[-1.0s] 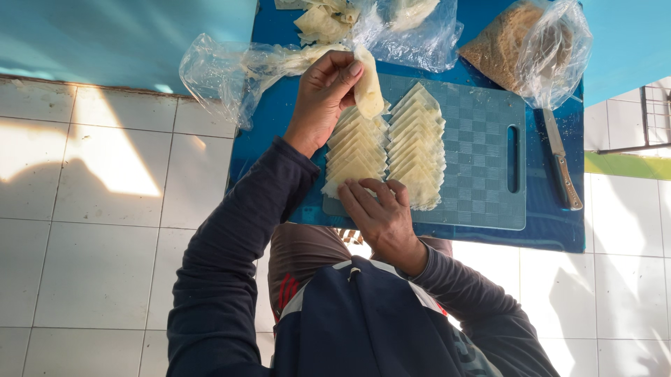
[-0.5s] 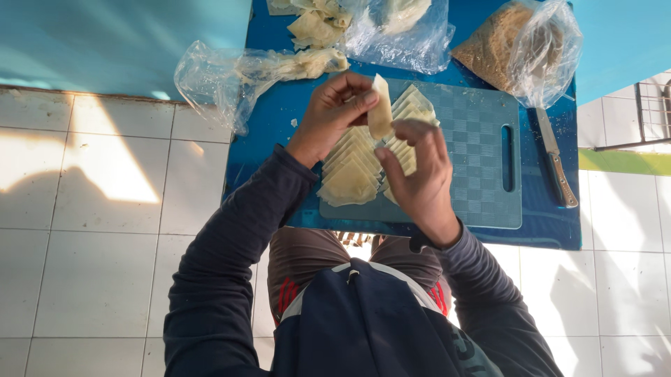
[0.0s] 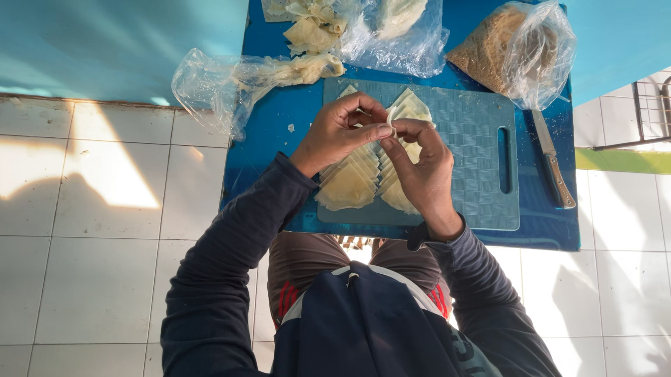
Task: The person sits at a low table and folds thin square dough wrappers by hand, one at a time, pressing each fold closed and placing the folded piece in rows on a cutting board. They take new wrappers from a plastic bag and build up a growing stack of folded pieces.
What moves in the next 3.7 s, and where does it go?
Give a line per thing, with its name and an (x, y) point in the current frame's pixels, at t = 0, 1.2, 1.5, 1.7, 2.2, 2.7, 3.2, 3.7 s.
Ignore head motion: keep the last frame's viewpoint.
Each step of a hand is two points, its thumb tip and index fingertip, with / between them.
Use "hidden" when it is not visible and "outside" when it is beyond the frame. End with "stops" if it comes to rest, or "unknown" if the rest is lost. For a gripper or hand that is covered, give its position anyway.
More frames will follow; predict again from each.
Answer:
thin square dough wrapper: (392, 128) (350, 94) (353, 96) (352, 95) (355, 96) (380, 157) (357, 202) (338, 199)
thin square dough wrapper: (403, 142) (340, 190) (338, 194) (337, 195) (336, 198) (345, 199) hidden hidden
left hand: (385, 131)/(383, 121) (342, 77)/(333, 67) (346, 78)/(338, 68) (346, 77)/(338, 66) (348, 81)/(345, 69) (378, 142)/(376, 134) (341, 211)/(334, 206) (320, 206)/(314, 201)
right hand: (385, 141)/(395, 128) (362, 199)/(354, 178) (351, 219)/(341, 194) (345, 220)/(334, 199) (337, 222)/(334, 201) (391, 179)/(394, 150) (368, 198)/(370, 182) (346, 203)/(355, 176)

